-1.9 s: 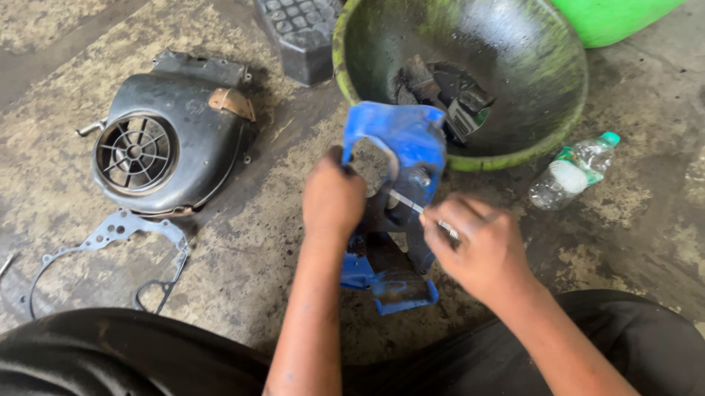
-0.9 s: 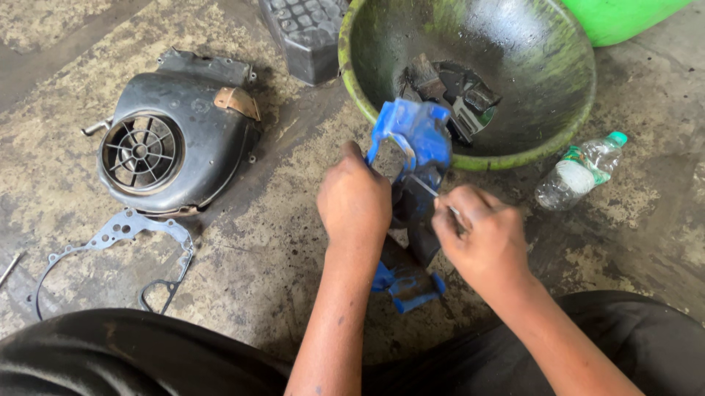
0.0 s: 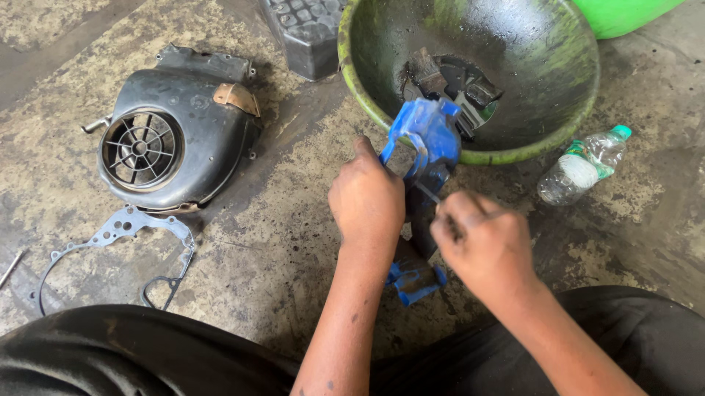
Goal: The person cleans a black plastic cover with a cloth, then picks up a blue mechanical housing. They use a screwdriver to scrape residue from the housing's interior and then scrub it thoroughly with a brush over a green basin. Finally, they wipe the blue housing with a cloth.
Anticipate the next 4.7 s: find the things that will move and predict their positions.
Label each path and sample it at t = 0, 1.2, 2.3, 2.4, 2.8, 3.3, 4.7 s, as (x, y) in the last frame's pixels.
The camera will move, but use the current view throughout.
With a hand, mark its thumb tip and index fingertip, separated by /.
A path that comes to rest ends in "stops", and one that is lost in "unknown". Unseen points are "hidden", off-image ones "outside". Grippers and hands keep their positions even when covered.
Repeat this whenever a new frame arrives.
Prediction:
blue plastic housing: (421, 192) (364, 101) (327, 184) (329, 143) (293, 199) (270, 213) (332, 147)
metal screwdriver: (438, 201) (586, 176) (575, 186) (583, 176) (553, 184) (551, 183) (512, 229)
left hand: (375, 167)/(365, 151) (298, 133)/(281, 84) (304, 171)/(311, 125) (292, 169)/(305, 122) (295, 207)/(297, 167) (281, 219)/(288, 186) (229, 115)/(264, 110)
right hand: (440, 215)/(450, 213) (584, 182)/(592, 199) (576, 188)/(580, 202) (581, 181)/(586, 197) (554, 186)/(557, 199) (551, 185)/(554, 203) (577, 228)/(473, 176)

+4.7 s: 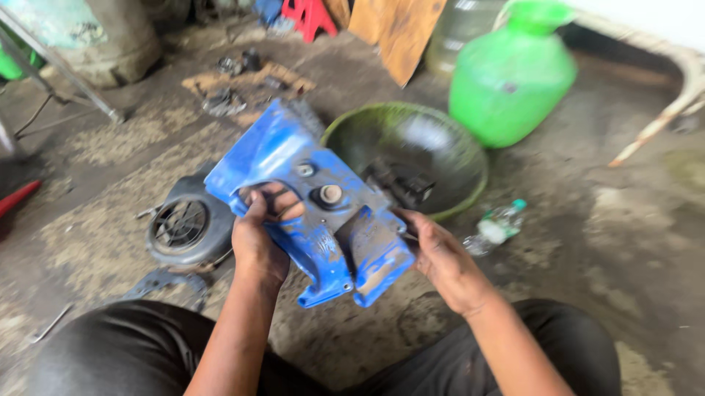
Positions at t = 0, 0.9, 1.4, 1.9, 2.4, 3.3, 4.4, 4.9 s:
blue plastic housing: (312, 201) (344, 100) (307, 111) (333, 148) (353, 154) (389, 174) (375, 171) (375, 172)
green basin: (408, 160) (401, 186) (396, 212) (409, 229) stops
paintbrush: (386, 180) (386, 180) (386, 180) (416, 214) (428, 202) (419, 177) (434, 181) (429, 177)
left hand: (255, 191)/(274, 188) (298, 99)/(300, 92) (267, 100)/(283, 103) (297, 137)/(309, 144) (319, 140)/(332, 150) (371, 166)/(383, 176) (349, 160)/(364, 172) (350, 160)/(365, 172)
right hand: (428, 224)/(389, 213) (410, 264)/(401, 254) (416, 304)/(427, 305) (444, 265)/(448, 262) (429, 247)/(430, 242) (432, 235)/(430, 225) (452, 223)/(450, 220) (441, 227)/(439, 220)

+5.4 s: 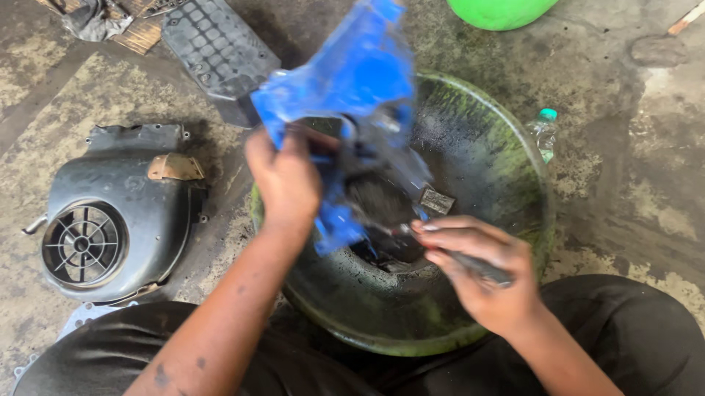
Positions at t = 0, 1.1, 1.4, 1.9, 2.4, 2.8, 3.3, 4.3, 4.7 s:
blue plastic housing: (347, 132) (339, 139) (368, 143) (327, 135) (327, 122) (307, 111) (307, 111) (345, 146) (317, 131)
paintbrush: (430, 240) (411, 241) (415, 228) (412, 259) (447, 248) (490, 199) (437, 212) (448, 221) (441, 223)
left hand: (294, 125)/(321, 136) (277, 110)/(303, 140) (316, 132)/(324, 136) (268, 114)/(289, 130) (275, 119)/(287, 122) (243, 100)/(273, 119) (234, 95)/(257, 127) (349, 204)/(345, 197) (300, 182)/(285, 179)
right hand: (430, 254)/(425, 239) (416, 253)/(409, 243) (417, 239)/(408, 228) (407, 264)/(403, 256) (455, 250)/(453, 242) (529, 183)/(520, 185) (441, 203)/(435, 199) (442, 209)/(434, 206) (440, 219)/(439, 217)

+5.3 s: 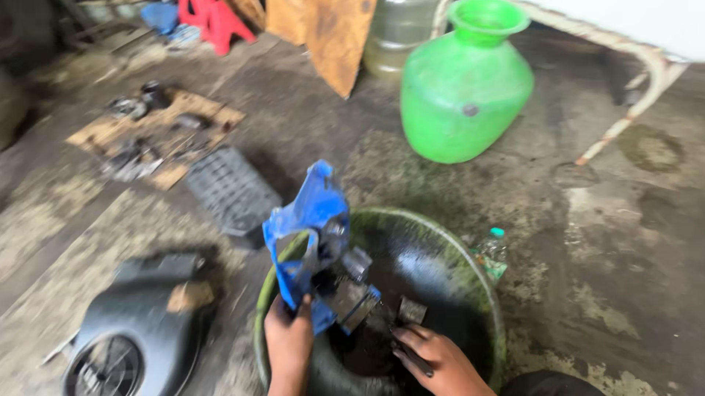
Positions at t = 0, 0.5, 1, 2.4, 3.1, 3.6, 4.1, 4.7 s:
blue plastic housing: (319, 244) (304, 234) (340, 248) (351, 253) (368, 255) (352, 254) (357, 260) (362, 257)
paintbrush: (397, 343) (427, 344) (391, 314) (400, 320) (420, 331) (404, 347) (428, 325) (424, 337)
left hand: (307, 298)/(303, 294) (294, 289)/(277, 273) (316, 304)/(295, 288) (313, 304)/(297, 289) (336, 303)/(331, 300) (325, 305)/(313, 297) (325, 311)/(320, 307) (327, 307)/(313, 295)
right hand: (399, 355)/(395, 335) (426, 353)/(422, 335) (387, 326)/(387, 311) (403, 322)/(402, 309) (417, 328)/(418, 318) (401, 344)/(400, 337) (427, 334)/(427, 328) (424, 333)/(422, 326)

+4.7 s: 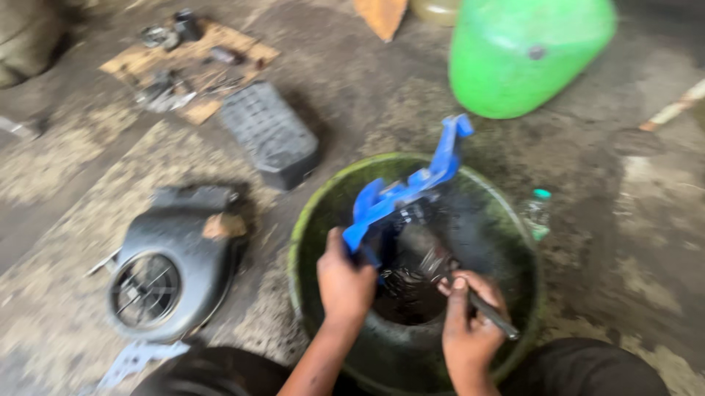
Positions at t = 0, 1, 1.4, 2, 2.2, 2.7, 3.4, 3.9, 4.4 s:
blue plastic housing: (402, 198) (396, 200) (391, 195) (383, 202) (381, 208) (382, 187) (371, 180) (356, 179) (383, 170)
paintbrush: (458, 284) (404, 274) (396, 268) (385, 262) (388, 258) (391, 255) (426, 254) (436, 246) (437, 229)
left hand: (360, 244)/(347, 231) (350, 243)/(338, 223) (340, 235)/(329, 212) (329, 236)/(320, 213) (328, 237)/(323, 217) (328, 236)/(322, 206) (324, 231)/(312, 207) (332, 229)/(335, 221) (350, 207)/(350, 210)
right hand: (459, 280)/(457, 273) (400, 277)/(394, 263) (390, 274)/(385, 260) (384, 270)/(378, 260) (381, 265)/(379, 256) (389, 266)/(389, 259) (421, 260)/(422, 251) (436, 242)/(437, 233) (440, 231)/(435, 225)

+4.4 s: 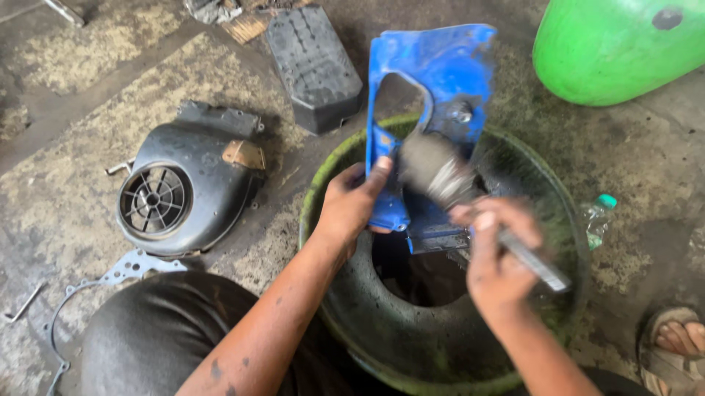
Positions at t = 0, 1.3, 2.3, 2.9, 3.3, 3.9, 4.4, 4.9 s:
blue plastic housing: (430, 132) (414, 130) (446, 136) (461, 188) (444, 193) (424, 197) (419, 199) (420, 203)
paintbrush: (479, 211) (512, 229) (501, 225) (574, 183) (576, 172) (567, 172) (550, 178) (534, 176)
left hand: (383, 165)/(381, 171) (371, 167)/(361, 164) (397, 179)/(403, 186) (420, 211)/(416, 214) (405, 215)/(399, 213) (394, 210)/(381, 206) (385, 209)/(374, 206) (389, 213)/(385, 208)
right hand: (483, 213)/(478, 206) (527, 222)/(511, 221) (508, 212)/(491, 216) (599, 175)/(589, 171) (615, 175)/(603, 178) (599, 174)/(583, 173) (569, 174)/(555, 171) (555, 173)/(548, 168)

